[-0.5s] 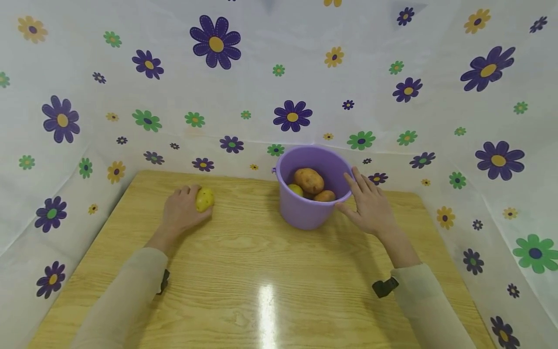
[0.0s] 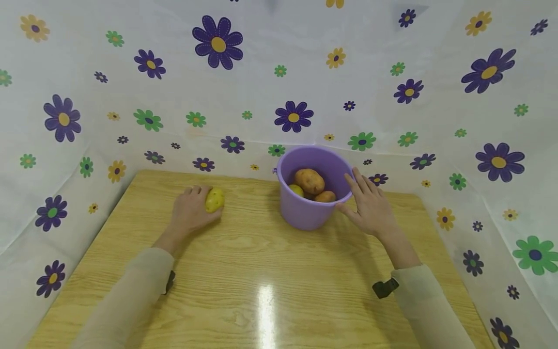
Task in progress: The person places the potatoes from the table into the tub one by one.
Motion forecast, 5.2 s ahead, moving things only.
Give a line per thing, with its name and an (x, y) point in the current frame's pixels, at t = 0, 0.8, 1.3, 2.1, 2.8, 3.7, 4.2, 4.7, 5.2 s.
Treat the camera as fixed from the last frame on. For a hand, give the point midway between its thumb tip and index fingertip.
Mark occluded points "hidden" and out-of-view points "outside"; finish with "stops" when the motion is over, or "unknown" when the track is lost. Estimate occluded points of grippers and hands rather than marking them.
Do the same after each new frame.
yellow potato: (214, 200) (233, 198) (244, 194) (252, 180) (264, 172) (293, 165) (307, 169) (310, 172) (314, 178)
left hand: (220, 197) (239, 195) (249, 191) (258, 178) (270, 170) (297, 165) (308, 169) (312, 172) (317, 178)

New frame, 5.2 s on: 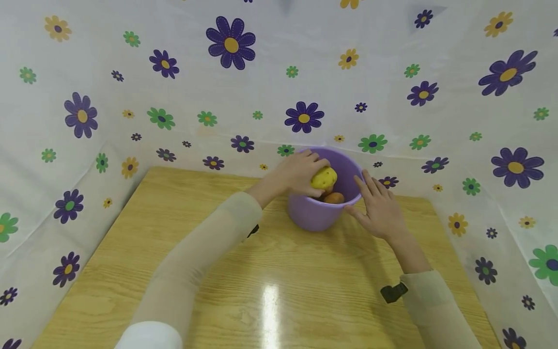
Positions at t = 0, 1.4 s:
yellow potato: (323, 179) (321, 197)

